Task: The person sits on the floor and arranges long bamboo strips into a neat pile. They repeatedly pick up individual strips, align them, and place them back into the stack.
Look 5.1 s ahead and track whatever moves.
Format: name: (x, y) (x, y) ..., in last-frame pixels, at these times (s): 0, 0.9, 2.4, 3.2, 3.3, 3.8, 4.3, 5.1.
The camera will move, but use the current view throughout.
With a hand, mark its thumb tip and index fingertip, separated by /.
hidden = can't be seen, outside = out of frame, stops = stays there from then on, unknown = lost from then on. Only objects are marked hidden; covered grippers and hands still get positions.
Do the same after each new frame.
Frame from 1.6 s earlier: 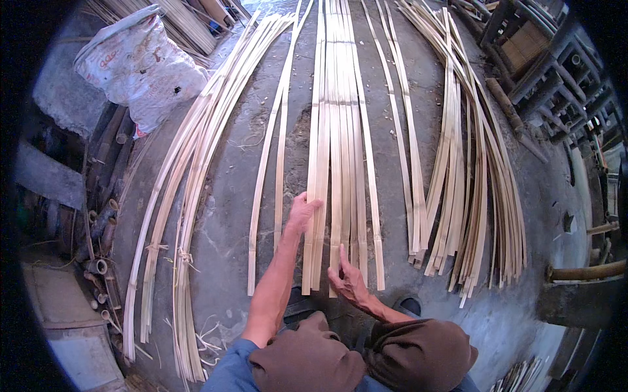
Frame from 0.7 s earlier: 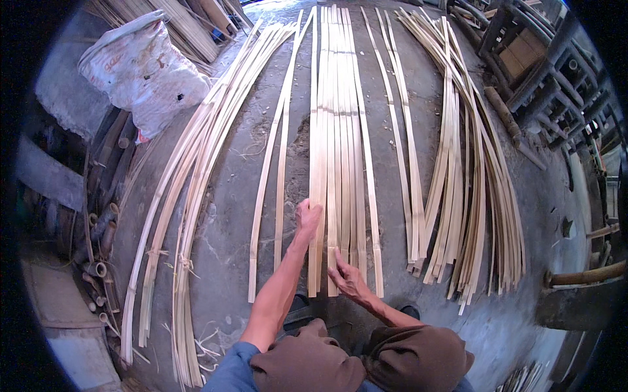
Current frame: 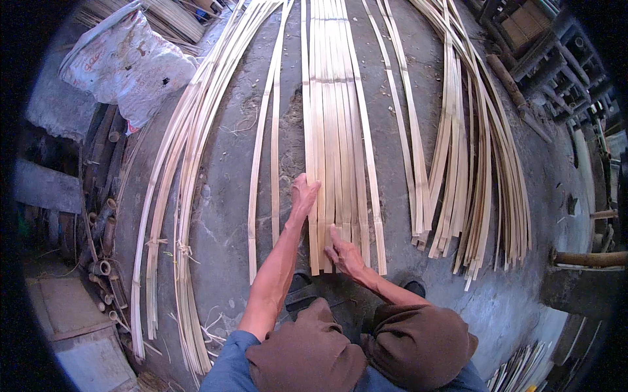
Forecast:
thin pale bamboo strip: (399, 116) (399, 116) (399, 113) (375, 113) (377, 114) (378, 115) (376, 117) (383, 123)
left hand: (318, 182)/(313, 180) (319, 187)/(308, 182) (377, 223)/(377, 225) (374, 222)/(373, 228) (375, 223)/(373, 226) (373, 224)/(369, 227) stops
right hand: (328, 249)/(333, 223) (366, 224)/(366, 213) (410, 213)/(413, 198) (382, 234)/(387, 221) (382, 236)/(386, 223) (385, 237)/(388, 226) (380, 235)/(383, 223) (382, 234)/(387, 220)

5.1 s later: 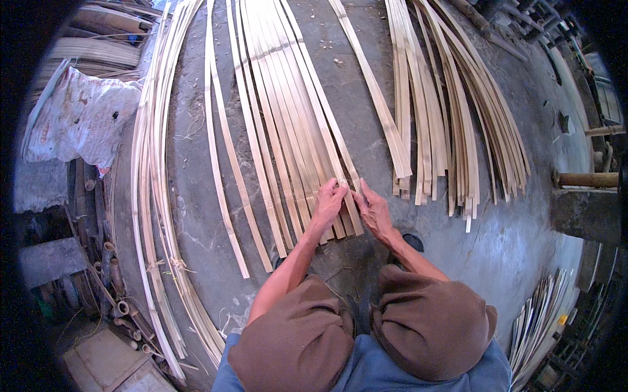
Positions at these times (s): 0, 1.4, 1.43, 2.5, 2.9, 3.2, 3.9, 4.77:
thin pale bamboo strip: (316, 78) (324, 62) (323, 60) (257, 90) (263, 87) stops
left hand: (346, 184)/(344, 192) (331, 173)/(343, 186) (329, 172)/(341, 184) (285, 168)/(293, 176) (288, 176)/(292, 181) (285, 181)/(276, 172) (275, 171)/(272, 170) (283, 173)/(268, 165)
right hand: (358, 193)/(360, 176) (364, 196)/(366, 171) (361, 197)/(363, 172) (305, 216)/(300, 193) (305, 223)/(305, 193) (307, 223)/(306, 195) (307, 223)/(306, 194) (311, 226)/(303, 203)

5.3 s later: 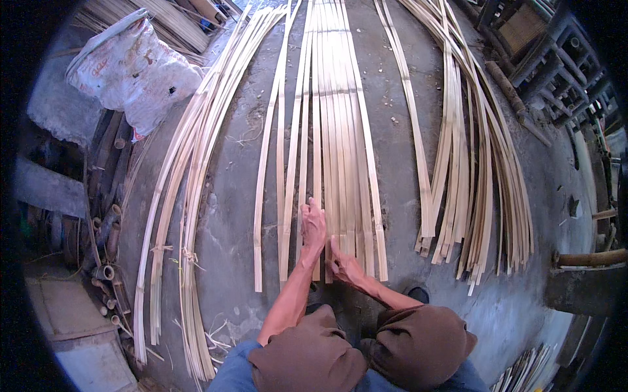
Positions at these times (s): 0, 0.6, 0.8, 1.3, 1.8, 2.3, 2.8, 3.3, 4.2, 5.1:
flat pale bamboo strip: (416, 126) (416, 126) (416, 126) (416, 126) (417, 130) (395, 132) (377, 124) (386, 126) (361, 117) (351, 125)
left hand: (323, 211)/(311, 200) (323, 217)/(315, 200) (322, 214)/(311, 200) (360, 224)/(346, 198) (377, 227)/(366, 210) (377, 227)/(373, 205) (377, 227)/(372, 204) unknown
right hand: (331, 262)/(333, 237) (334, 252)/(330, 242) (350, 238)/(348, 228) (416, 216)/(428, 203) (428, 210)/(433, 205) (396, 236)/(404, 223) (384, 245)/(391, 231) (389, 246)/(394, 231) (368, 235)/(372, 220) (356, 242)/(361, 225)

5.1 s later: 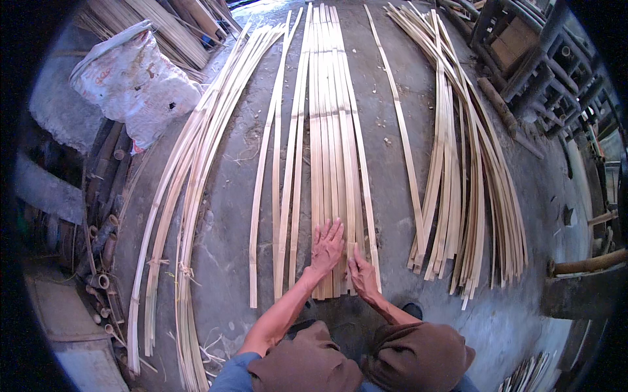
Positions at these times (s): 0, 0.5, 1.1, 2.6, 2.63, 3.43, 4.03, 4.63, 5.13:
left hand: (342, 242)/(342, 225) (342, 241)/(341, 224) (341, 242)/(340, 225) (360, 229)/(354, 208) (357, 230)/(351, 209) (347, 233)/(343, 214) (351, 237)/(350, 217) (359, 244)/(361, 224) (360, 243)/(360, 224)
right hand: (350, 260)/(355, 244) (351, 264)/(358, 246) (350, 266)/(354, 248) (369, 263)/(374, 247) (368, 263)/(373, 247) (357, 269)/(360, 253) (359, 264)/(360, 249) (367, 264)/(373, 245) (378, 254)/(383, 237)

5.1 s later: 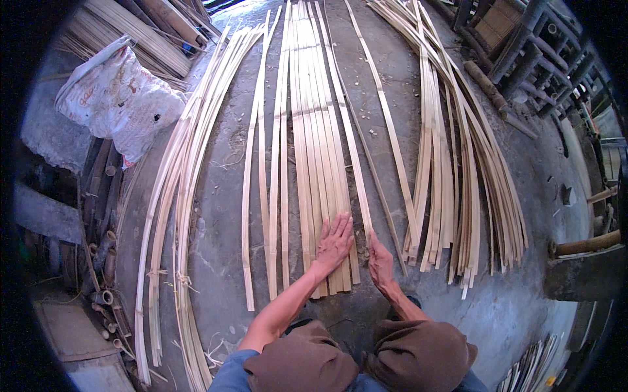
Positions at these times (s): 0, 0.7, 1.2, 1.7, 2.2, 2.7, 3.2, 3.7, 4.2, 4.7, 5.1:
slightly curved bamboo strip: (392, 136) (392, 136) (392, 136) (392, 136) (394, 139) (394, 131) (358, 136) (359, 136) (366, 136) (361, 135) (375, 130)
right hand: (370, 247)/(374, 230) (391, 236)/(396, 217) (379, 245)/(385, 226) (367, 248)/(370, 230) (395, 225)/(404, 210) (400, 221)/(408, 213) (375, 256)/(382, 240) (376, 257)/(385, 239) (383, 248)/(383, 237) (380, 247)/(384, 234) (389, 250)/(395, 237)

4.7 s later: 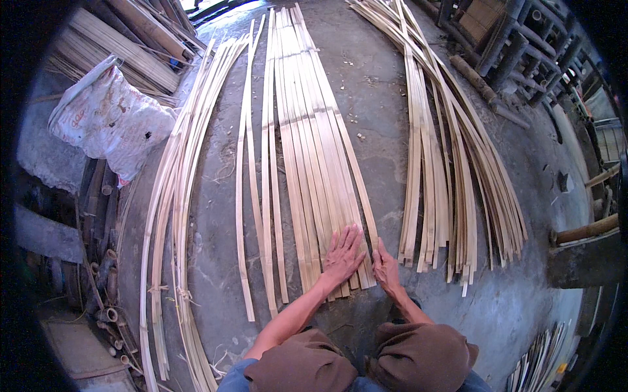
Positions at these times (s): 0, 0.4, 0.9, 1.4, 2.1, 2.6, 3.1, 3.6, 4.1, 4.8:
slightly curved bamboo strip: (347, 141) (360, 135) (370, 121) (315, 143) stops
wide pale bamboo strip: hidden hidden (334, 139) (331, 136) (345, 115) (290, 147) (276, 155) stops
left hand: (363, 254)/(360, 231) (365, 253)/(361, 230) (294, 237)/(277, 224) (285, 239)/(275, 231) (292, 235)/(283, 230) (270, 220)/(261, 217) (271, 225)/(262, 220) (295, 228)/(288, 219) (293, 229)/(287, 220) (270, 232)/(265, 226)
right hand: (375, 251)/(379, 238) (384, 254)/(390, 240) (391, 250)/(397, 231) (371, 246)/(376, 230) (385, 189)/(383, 179) (303, 232)/(307, 212) (295, 258)/(302, 243) (297, 269)/(302, 255) (298, 275)/(300, 264) (269, 271)/(272, 270)

